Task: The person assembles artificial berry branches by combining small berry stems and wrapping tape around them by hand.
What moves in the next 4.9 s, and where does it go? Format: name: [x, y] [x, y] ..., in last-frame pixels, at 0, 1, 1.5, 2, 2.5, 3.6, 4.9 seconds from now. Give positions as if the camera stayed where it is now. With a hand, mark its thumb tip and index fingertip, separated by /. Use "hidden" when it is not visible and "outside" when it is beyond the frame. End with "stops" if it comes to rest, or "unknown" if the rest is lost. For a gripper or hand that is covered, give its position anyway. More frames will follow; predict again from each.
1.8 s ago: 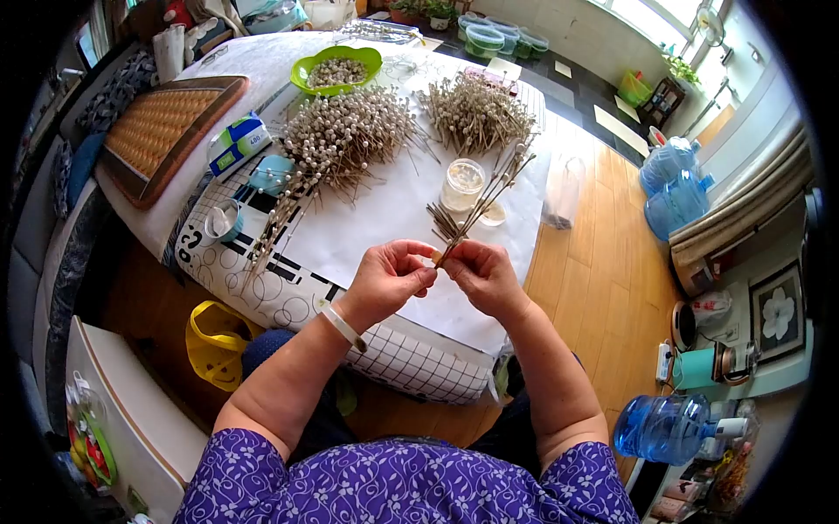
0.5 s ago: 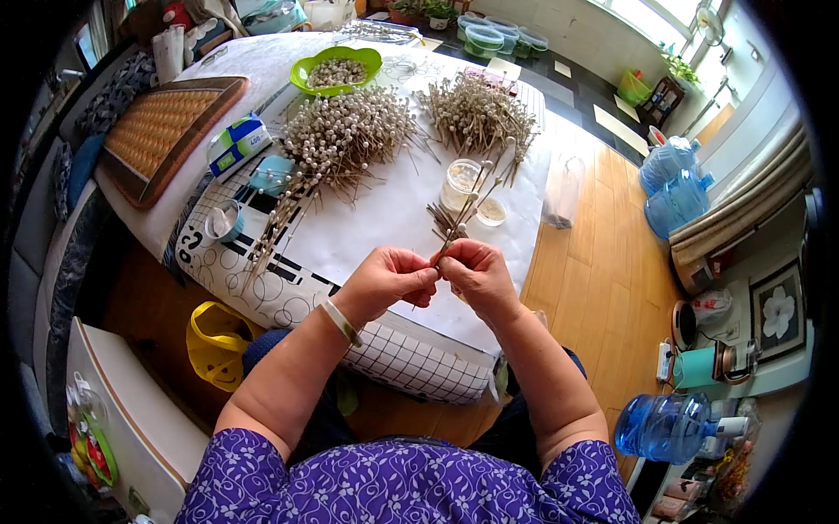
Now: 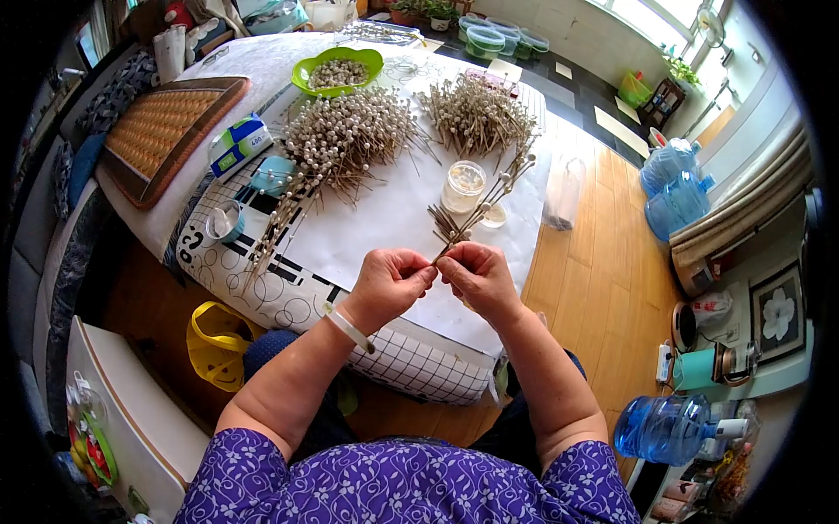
berry branch with several white-tipped stems: [482, 210] [471, 213] [474, 213] [471, 207] [465, 211] [465, 214] [437, 225]
right hand: [442, 262]/[442, 269] [445, 264]/[446, 273] [444, 265]/[443, 271] [439, 265]/[441, 274] [443, 268]/[440, 275] [445, 256]/[445, 264] [575, 320]/[578, 311]

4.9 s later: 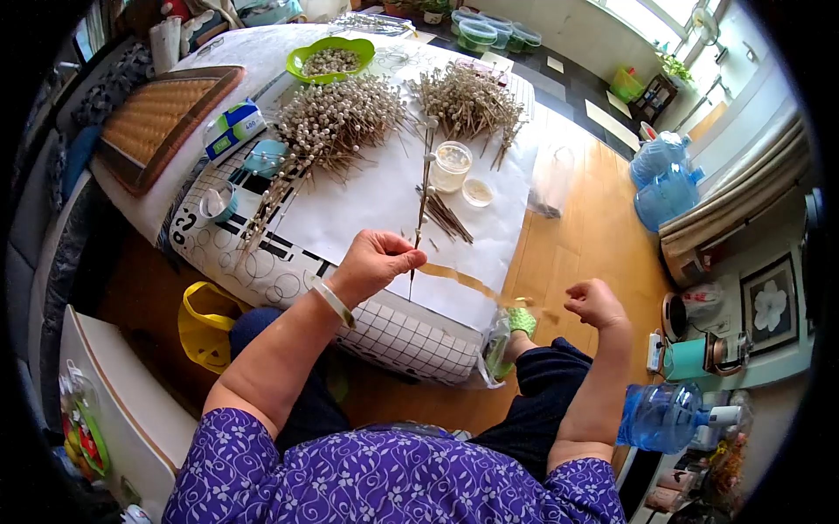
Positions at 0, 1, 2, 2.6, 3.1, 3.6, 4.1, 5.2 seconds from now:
berry branch with several white-tipped stems: [423, 196] [425, 202] [423, 193] [429, 199] [434, 195] [472, 191] [461, 189] [453, 246]
left hand: [423, 256]/[421, 262] [435, 256]/[435, 257] [427, 244]/[428, 252] [421, 235]/[428, 244] [426, 244]/[433, 247] [439, 260]/[442, 266] [425, 258]/[431, 262] [393, 316]/[402, 321]
right hand: [562, 297]/[565, 288] [424, 267]/[432, 276] [424, 265]/[426, 271] [427, 262]/[427, 266] [430, 264]/[432, 271] [441, 240]/[446, 251] [439, 231]/[439, 245] [346, 140]/[348, 150]

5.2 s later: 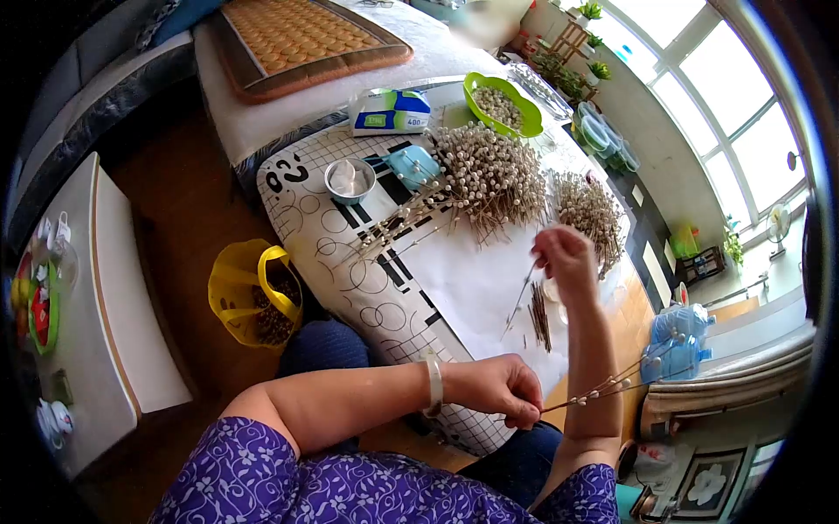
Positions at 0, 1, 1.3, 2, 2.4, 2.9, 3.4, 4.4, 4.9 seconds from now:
berry branch with several white-tipped stems: [606, 389] [603, 407] [600, 418] [595, 421] [580, 430] [597, 369] [596, 380] stops
thin white berry sprig: [523, 291] [508, 291] [493, 296] [498, 304] [536, 311] [578, 313] [580, 318] [580, 319] [582, 327]
left hand: [536, 417]/[532, 419] [534, 431]/[530, 433] [533, 439]/[529, 440] [524, 436]/[523, 434] [511, 429]/[513, 427] [537, 383]/[537, 383] stops
right hand: [542, 235]/[536, 243] [500, 306]/[512, 280] [502, 323]/[508, 304] [498, 336]/[503, 336] [531, 332]/[529, 336] [556, 345]/[553, 347] [579, 333]/[572, 332] unknown

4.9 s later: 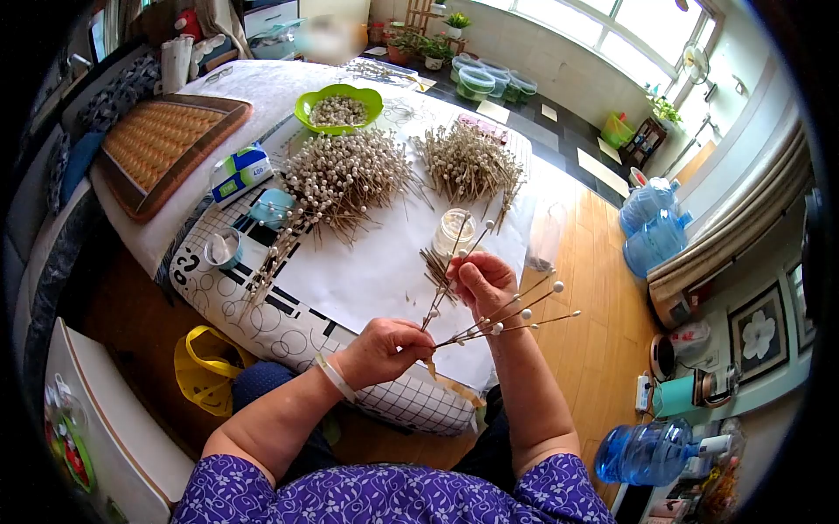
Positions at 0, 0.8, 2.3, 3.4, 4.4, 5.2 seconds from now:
berry branch with several white-tipped stems: [502, 321] [505, 326] [505, 321] [486, 328] [428, 328] [487, 282]
strip of brown floral tape: [451, 384] [452, 383] [453, 382] [431, 385] [354, 401] [435, 378]
thin white berry sprig: [450, 272] [453, 273] [454, 267] [435, 285] [361, 267] [444, 258]
thin white berry stem: hidden hidden hidden hidden [289, 268] [486, 266]
left hand: [428, 352]/[429, 351] [430, 349]/[431, 348] [429, 348]/[431, 346] [413, 355]/[416, 352] [356, 376]/[356, 370] [428, 332]/[433, 326]
right hand: [463, 264]/[455, 263] [468, 259]/[466, 266] [452, 265]/[449, 266] [481, 245]/[437, 247] [307, 291]/[317, 298] [453, 304]/[454, 303]

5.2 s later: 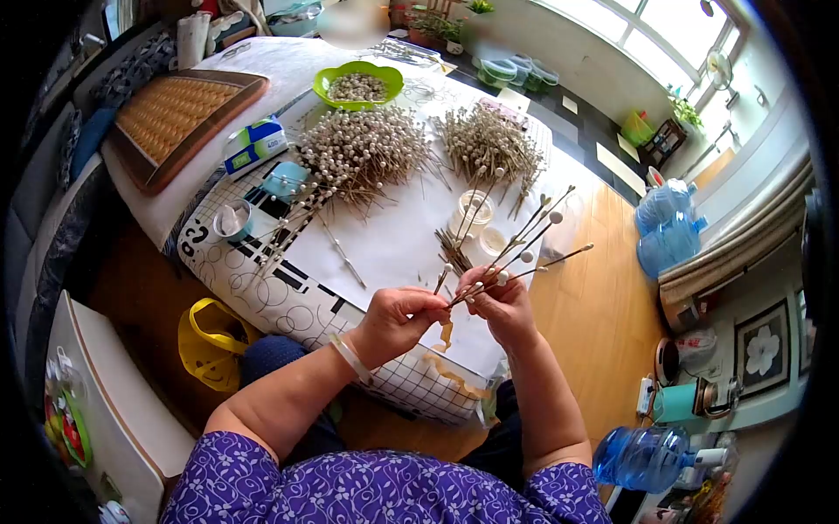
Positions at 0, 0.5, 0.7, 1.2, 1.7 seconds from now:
berry branch with several white-tipped stems: [505, 266] [514, 277] [518, 280] [522, 304] [527, 305]
thin white berry sprig: [461, 238] [474, 245] [479, 239] [491, 242] [488, 254]
left hand: [441, 314]/[446, 308] [448, 317]/[453, 312] [449, 317]/[454, 312] [455, 323]/[461, 316] [454, 327]/[458, 327]
right hand: [469, 286]/[469, 285] [457, 300]/[458, 292] [477, 276]/[471, 279] [477, 274]/[472, 282] [467, 286]/[460, 287]

